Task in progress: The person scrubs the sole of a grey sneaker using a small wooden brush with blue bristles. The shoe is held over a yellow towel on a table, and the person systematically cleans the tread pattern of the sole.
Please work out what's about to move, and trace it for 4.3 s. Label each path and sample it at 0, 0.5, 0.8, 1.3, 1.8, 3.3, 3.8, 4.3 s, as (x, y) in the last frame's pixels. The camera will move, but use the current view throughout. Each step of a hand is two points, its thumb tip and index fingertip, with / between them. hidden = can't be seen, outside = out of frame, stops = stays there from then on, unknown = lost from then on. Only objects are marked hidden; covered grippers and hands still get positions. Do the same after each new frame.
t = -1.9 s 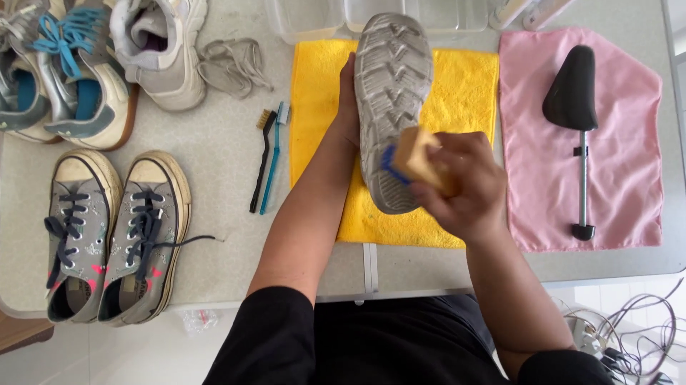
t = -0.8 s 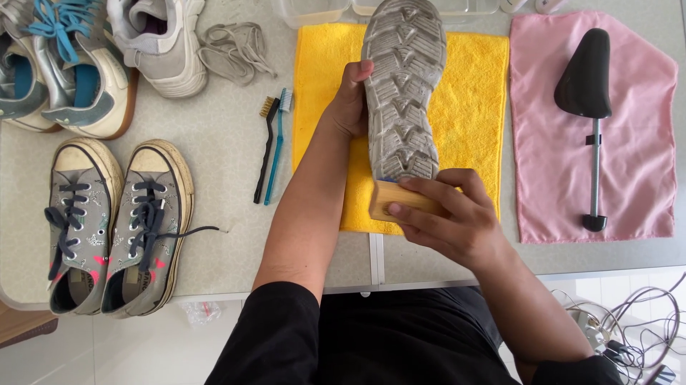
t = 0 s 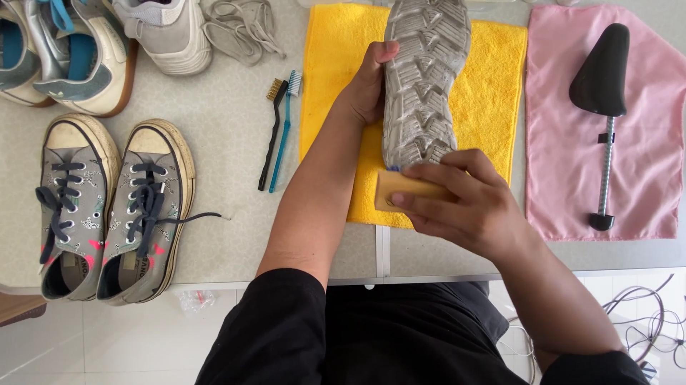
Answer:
wooden brush with blue bristles: (420, 194) (440, 189) (415, 179) (449, 212) (412, 196) (463, 168) (477, 142) (451, 185)
right hand: (405, 200)/(399, 196) (424, 197)/(423, 190) (395, 185)/(388, 179) (438, 221)/(432, 222) (402, 208)/(395, 200) (451, 182)/(459, 165) (467, 163)/(482, 142) (437, 201)/(443, 182)

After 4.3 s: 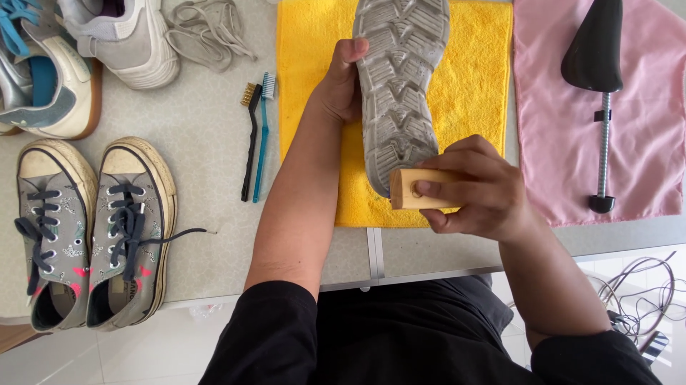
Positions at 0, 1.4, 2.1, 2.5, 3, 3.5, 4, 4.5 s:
wooden brush with blue bristles: (432, 189) (466, 190) (479, 170) (448, 184) (468, 197) (443, 207) (406, 207) (467, 203)
right hand: (420, 207)/(423, 187) (458, 207)/(469, 193) (471, 192)/(493, 170) (447, 201)/(471, 183) (453, 213)/(483, 202) (433, 215)/(441, 218) (398, 213)/(405, 220) (456, 213)/(473, 212)

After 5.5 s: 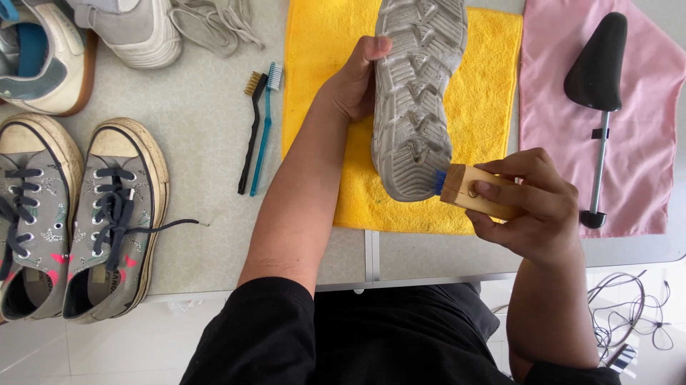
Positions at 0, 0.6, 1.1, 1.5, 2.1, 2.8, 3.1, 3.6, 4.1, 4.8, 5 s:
grey sneaker with ridged sole: (416, 92) (409, 94) (418, 95) (415, 94) (418, 94) (419, 95) (419, 95) (419, 98) (415, 103) (408, 107) (399, 119)
wooden brush with blue bristles: (479, 190) (430, 11) (502, 16) outside outside outside outside outside outside outside outside
left hand: (388, 45)/(428, 47) (385, 53)/(420, 50) (393, 54)/(429, 60) (393, 54)/(426, 57) (392, 55)/(425, 58) (394, 57)/(429, 59) (392, 61)/(428, 63) (396, 63)/(432, 67) (389, 67)/(424, 69) (376, 84)/(403, 87) (369, 94)/(395, 89)
right hand: (466, 203)/(484, 189) (419, 32)/outside (485, 35)/outside (434, 19)/outside outside (494, 20)/outside outside outside unknown

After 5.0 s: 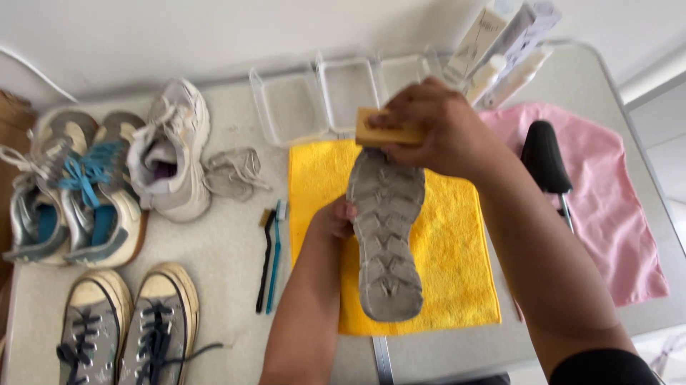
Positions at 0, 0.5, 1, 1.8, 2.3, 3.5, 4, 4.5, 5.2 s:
wooden brush with blue bristles: (392, 130) (424, 114) (407, 125) (392, 119) (436, 116) (397, 138) (426, 129) (416, 140) (387, 148)
left hand: (358, 214)/(379, 204) (357, 214)/(375, 194) (361, 214)/(382, 189) (364, 212)/(385, 186) (367, 210)/(389, 183) (362, 203)/(390, 193) stops
right hand: (389, 147)/(380, 117) (413, 130)/(411, 104) (403, 139)/(397, 116) (388, 127)/(379, 107) (423, 129)/(421, 103) (397, 158)/(383, 132) (422, 148)/(410, 117) (417, 158)/(405, 131) (387, 163)/(375, 137)

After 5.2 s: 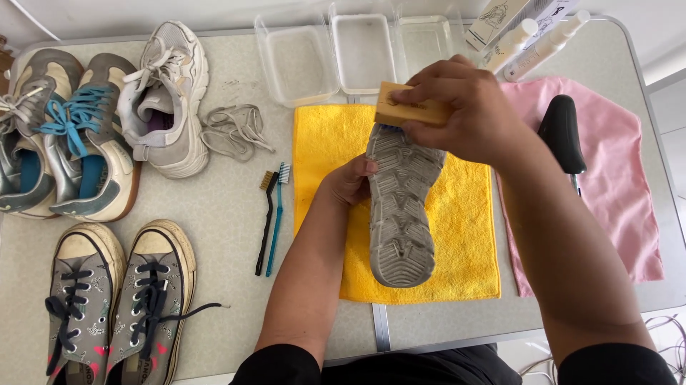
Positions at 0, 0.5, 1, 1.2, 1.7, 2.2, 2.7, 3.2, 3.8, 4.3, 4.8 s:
wooden brush with blue bristles: (414, 108) (467, 121) (461, 100) (427, 108) (481, 126) (441, 138) (471, 153) (444, 169) (477, 172) (411, 153) (464, 173)
right hand: (411, 126)/(402, 95) (462, 139)/(462, 106) (448, 115)/(458, 83) (421, 120)/(426, 89) (470, 144)/(472, 110) (430, 155)/(429, 124) (462, 171)/(469, 140) (434, 179)/(435, 158) (468, 187)/(474, 157) (407, 167)/(405, 143) (455, 186)/(465, 166)

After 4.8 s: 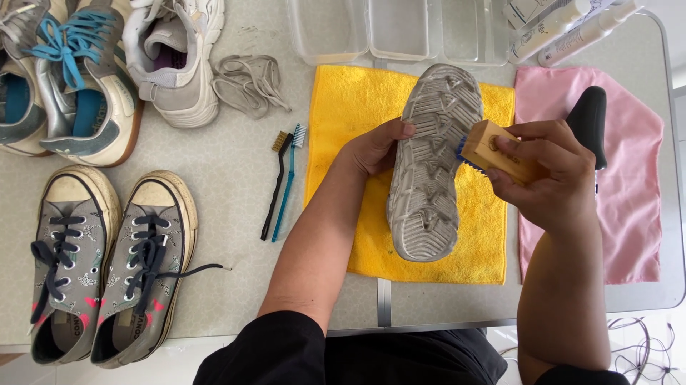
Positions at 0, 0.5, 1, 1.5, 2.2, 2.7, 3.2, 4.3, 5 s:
wooden brush with blue bristles: (499, 153) (522, 154) (444, 139) (477, 167) (462, 166) (493, 197) (442, 205) (417, 209) (488, 206)
right hand: (487, 166)/(503, 145) (549, 147)/(531, 133) (443, 148)/(465, 114) (469, 179)/(482, 159) (446, 181)/(464, 158) (489, 213)/(508, 192) (428, 221)/(437, 199) (408, 220)/(412, 201) (481, 224)/(491, 192)

